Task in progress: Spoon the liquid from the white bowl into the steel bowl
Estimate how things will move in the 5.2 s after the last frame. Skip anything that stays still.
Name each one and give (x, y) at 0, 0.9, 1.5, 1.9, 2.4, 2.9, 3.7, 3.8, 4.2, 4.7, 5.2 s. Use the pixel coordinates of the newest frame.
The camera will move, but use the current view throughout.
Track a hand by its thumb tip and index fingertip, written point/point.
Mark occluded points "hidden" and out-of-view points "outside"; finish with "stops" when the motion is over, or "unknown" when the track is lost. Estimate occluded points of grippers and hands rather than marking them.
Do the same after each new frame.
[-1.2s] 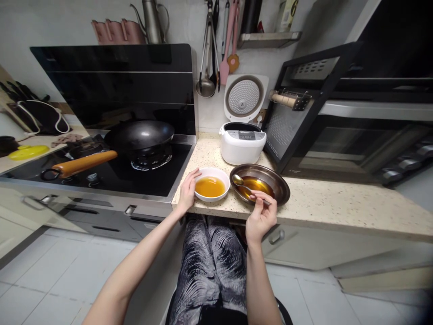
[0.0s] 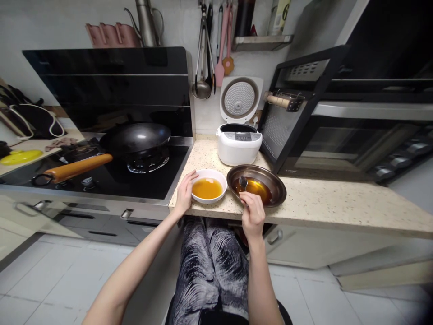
metal spoon: (245, 189) (229, 189) (219, 193) (216, 192) (220, 192) (229, 190) (244, 191) stops
right hand: (245, 203)/(237, 197) (238, 200)/(234, 199) (223, 196)/(219, 196) (227, 195)/(223, 196) (232, 198)/(228, 198) (242, 197)/(239, 198) (249, 199)/(245, 196) (247, 200)/(243, 196) (246, 202)/(240, 199) (247, 203)/(243, 200) (245, 201)/(238, 196)

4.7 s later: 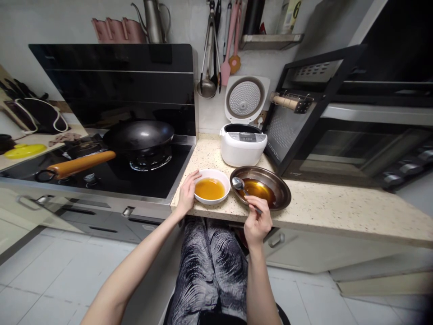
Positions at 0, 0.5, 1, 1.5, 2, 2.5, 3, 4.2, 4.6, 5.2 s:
metal spoon: (246, 192) (247, 193) (226, 194) (220, 195) (220, 193) (224, 192) (234, 191) (244, 191) (234, 191) (221, 195)
right hand: (251, 205)/(247, 202) (249, 203)/(241, 198) (232, 204)/(227, 203) (225, 199)/(221, 198) (229, 199)/(226, 199) (237, 200)/(234, 201) (249, 201)/(246, 202) (246, 202)/(238, 198) (244, 204)/(240, 202) (226, 198)/(222, 197)

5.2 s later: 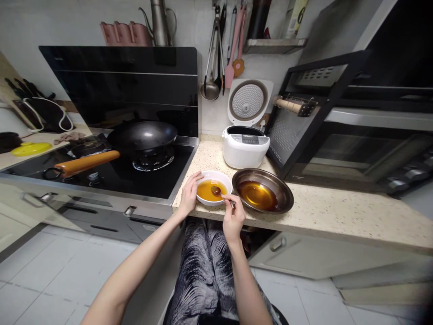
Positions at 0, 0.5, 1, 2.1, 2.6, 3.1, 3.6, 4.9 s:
metal spoon: (223, 197) (221, 195) (223, 195) (247, 192) (252, 195) (248, 193) (240, 194) (223, 194)
right hand: (228, 200)/(223, 198) (229, 200)/(225, 199) (230, 202)/(226, 201) (260, 203)/(257, 203) (254, 204)/(250, 200) (249, 208)/(238, 200) (247, 209)/(242, 206) (230, 201)/(226, 200)

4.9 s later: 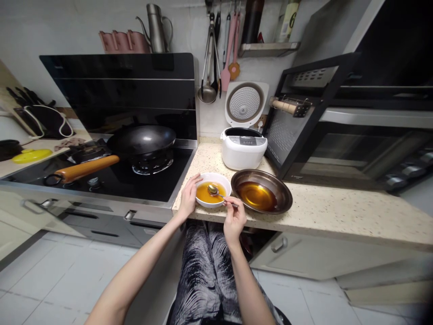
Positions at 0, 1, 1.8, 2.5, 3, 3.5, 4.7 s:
metal spoon: (222, 196) (232, 196) (251, 196) (248, 196) (250, 194) (223, 198) (227, 196)
right hand: (229, 202)/(225, 201) (243, 203)/(238, 202) (254, 204)/(250, 201) (247, 207)/(240, 203) (251, 208)/(241, 201) (225, 205)/(219, 203) (238, 202)/(234, 203)

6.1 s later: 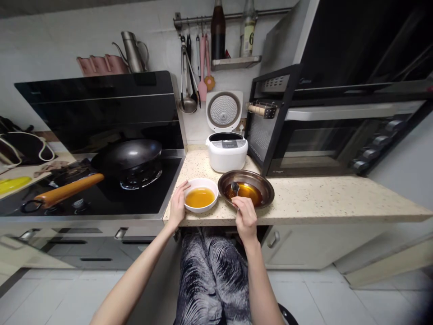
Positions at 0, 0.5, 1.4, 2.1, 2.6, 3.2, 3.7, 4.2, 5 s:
metal spoon: (237, 195) (241, 195) (212, 203) (208, 200) (212, 199) (215, 199) (230, 193) (235, 194) (213, 202)
right hand: (239, 206)/(228, 202) (242, 207)/(230, 200) (213, 206)/(207, 206) (216, 205)/(213, 205) (221, 205)/(217, 206) (224, 205)/(220, 205) (239, 200)/(237, 200) (237, 205)/(229, 200) (218, 209)/(214, 209)

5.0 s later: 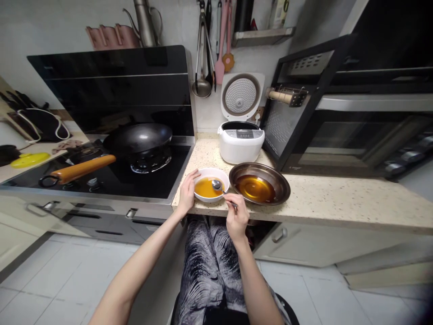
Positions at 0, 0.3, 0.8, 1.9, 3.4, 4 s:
metal spoon: (224, 193) (221, 194) (219, 193) (232, 188) (246, 190) (220, 195)
right hand: (229, 201)/(225, 201) (224, 199)/(219, 198) (225, 198)/(222, 197) (244, 197)/(240, 197) (250, 201)/(246, 197) (222, 200)/(217, 200)

